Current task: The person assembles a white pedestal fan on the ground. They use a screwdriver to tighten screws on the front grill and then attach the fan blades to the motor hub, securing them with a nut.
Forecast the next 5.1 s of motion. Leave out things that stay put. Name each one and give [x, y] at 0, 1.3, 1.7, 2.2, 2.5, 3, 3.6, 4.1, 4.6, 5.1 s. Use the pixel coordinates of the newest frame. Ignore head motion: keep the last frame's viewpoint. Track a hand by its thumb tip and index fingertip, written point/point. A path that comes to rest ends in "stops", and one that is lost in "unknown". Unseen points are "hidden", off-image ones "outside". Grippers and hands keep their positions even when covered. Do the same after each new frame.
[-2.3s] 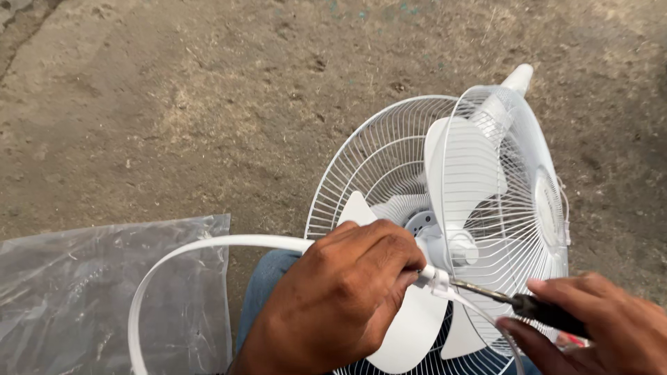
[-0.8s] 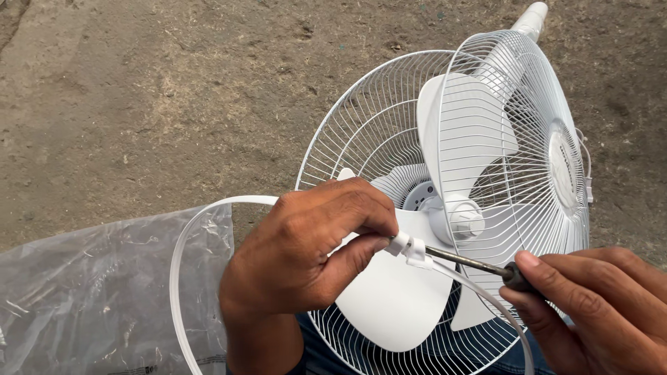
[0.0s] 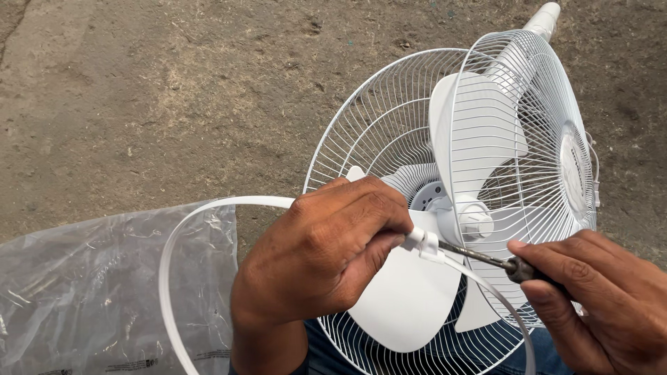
black-handled screwdriver: [516, 268] [517, 241] [519, 240] [521, 249] [522, 248] [520, 237] [525, 245] [522, 242] [520, 244] [521, 248]
left hand: [401, 238]/[406, 226] [404, 220]/[402, 211] [406, 216]/[404, 207] [414, 225]/[408, 215] [414, 225]/[408, 215] [409, 214]/[405, 207] [418, 220]/[415, 209] stops
right hand: [521, 279]/[525, 244] [512, 253]/[524, 220] [508, 248]/[526, 218] [519, 264]/[528, 229] [513, 255]/[535, 228] [521, 247]/[535, 215] [508, 251]/[538, 221] [510, 248]/[536, 220] [514, 249]/[528, 222] [524, 255]/[529, 228]

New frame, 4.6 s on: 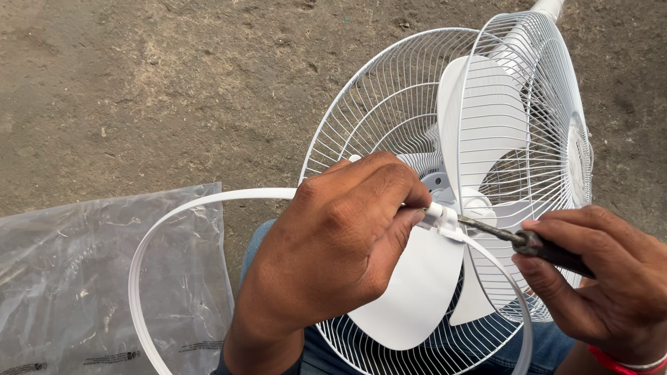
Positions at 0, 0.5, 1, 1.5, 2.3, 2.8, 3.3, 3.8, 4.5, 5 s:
left hand: [424, 216]/[420, 206] [424, 216]/[420, 206] [426, 220]/[422, 210] [423, 218]/[419, 208] [425, 219]/[421, 209] [428, 214]/[427, 204] [420, 222]/[426, 200] [419, 226]/[427, 202] [422, 221]/[426, 196] [409, 235]/[423, 199]
right hand: [518, 247]/[535, 219] [526, 252]/[533, 225] [520, 250]/[541, 217] [515, 255]/[554, 221] [512, 255]/[543, 226] [511, 261]/[534, 233] [516, 260]/[536, 236] [525, 258]/[544, 227] [525, 254]/[530, 219] [532, 250]/[540, 217]

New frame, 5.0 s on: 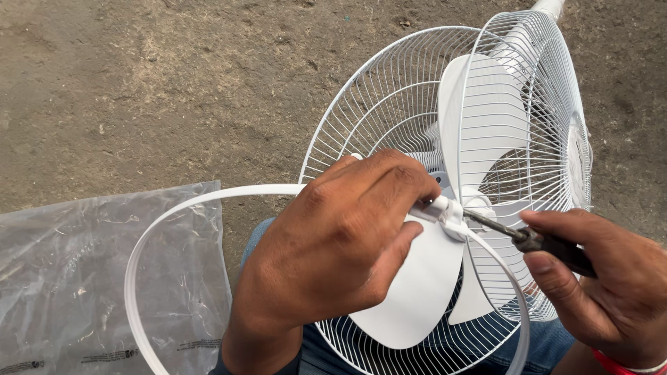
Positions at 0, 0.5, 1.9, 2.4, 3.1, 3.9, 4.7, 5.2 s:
left hand: [408, 235]/[421, 198] [416, 195]/[431, 178] [408, 196]/[436, 183] [403, 193]/[434, 184] [410, 194]/[435, 183] [399, 207]/[425, 200] [416, 207]/[437, 199] [413, 209]/[430, 204]
right hand: [531, 250]/[539, 217] [524, 238]/[538, 206] [531, 247]/[532, 220] [532, 241]/[531, 212] [517, 251]/[545, 218] [517, 256]/[544, 228] [512, 255]/[534, 225] [517, 240]/[565, 225]

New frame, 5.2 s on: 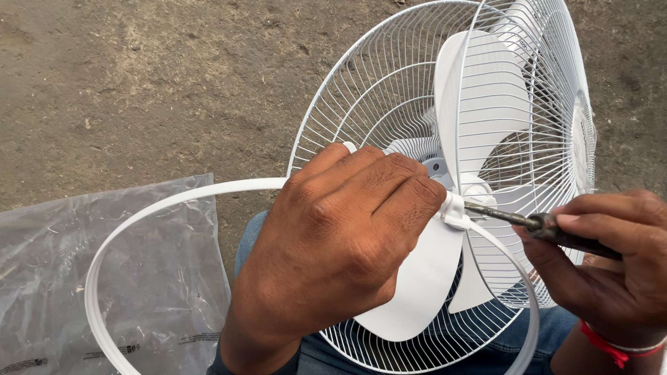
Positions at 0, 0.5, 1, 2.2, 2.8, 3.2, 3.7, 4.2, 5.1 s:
black-handled screwdriver: [540, 225] [517, 221] [509, 215] [506, 215] [503, 210] [500, 219] [496, 219] [492, 218] [500, 221]
white plastic grill clamp ring: [272, 183] [274, 172] [275, 167] [272, 166] stops
left hand: [410, 197]/[429, 191] [400, 192]/[417, 187] [405, 197]/[418, 181] [404, 198]/[416, 180] stops
right hand: [520, 226]/[571, 208] [506, 230]/[530, 205] [505, 223]/[517, 198] [500, 225]/[524, 202] [496, 224]/[514, 196] [493, 234]/[514, 203] [495, 237]/[509, 207] [492, 229]/[499, 205] [495, 238]/[516, 213]

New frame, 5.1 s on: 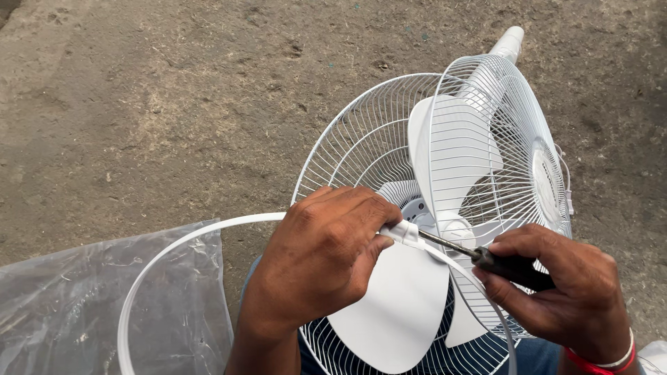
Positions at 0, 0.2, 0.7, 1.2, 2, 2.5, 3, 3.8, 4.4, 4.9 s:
black-handled screwdriver: [483, 257] [481, 252] [481, 253] [532, 258] [514, 251] [491, 256] [489, 256] [496, 259] [496, 260] [501, 255]
white plastic grill clamp ring: [271, 217] [269, 217] [265, 221] [265, 216] [260, 213] [255, 213] [256, 213] [258, 212] [261, 217] [264, 217]
left hand: [392, 242]/[396, 219] [389, 242]/[393, 219] [392, 245]/[390, 191] [409, 241]/[396, 201] [408, 245]/[374, 217] [408, 243]/[369, 220] [410, 244]/[373, 222] [419, 248]/[375, 227] [423, 249]/[371, 239] [423, 251]/[374, 237]
right hand: [480, 273]/[496, 249] [482, 268]/[491, 241] [475, 268]/[491, 238] [476, 277]/[497, 259] [494, 277]/[519, 259] [491, 273]/[516, 247] [489, 270]/[505, 248] [490, 262]/[514, 242] [495, 269]/[510, 248] [494, 264]/[511, 237]

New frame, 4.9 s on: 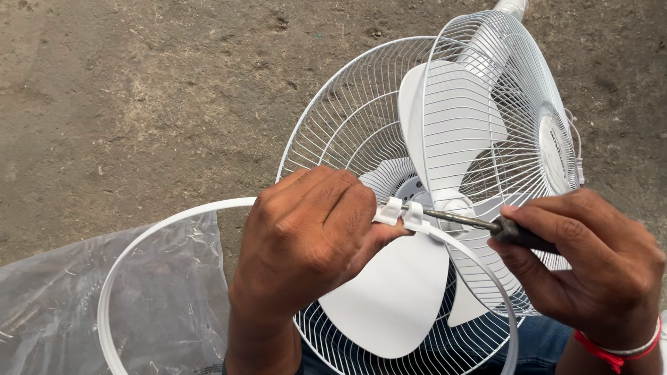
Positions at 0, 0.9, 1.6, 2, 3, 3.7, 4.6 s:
left hand: [414, 229]/[361, 216] [416, 230]/[357, 223] [419, 236]/[356, 229] [419, 238]/[354, 232] [423, 243]/[354, 237] [418, 234]/[358, 229] [419, 237]/[357, 230]
right hand: [494, 238]/[512, 209] [488, 237]/[521, 214] [489, 239]/[509, 210] [497, 242]/[520, 217] [498, 237]/[522, 217] [491, 244]/[503, 224] [501, 235]/[509, 214]

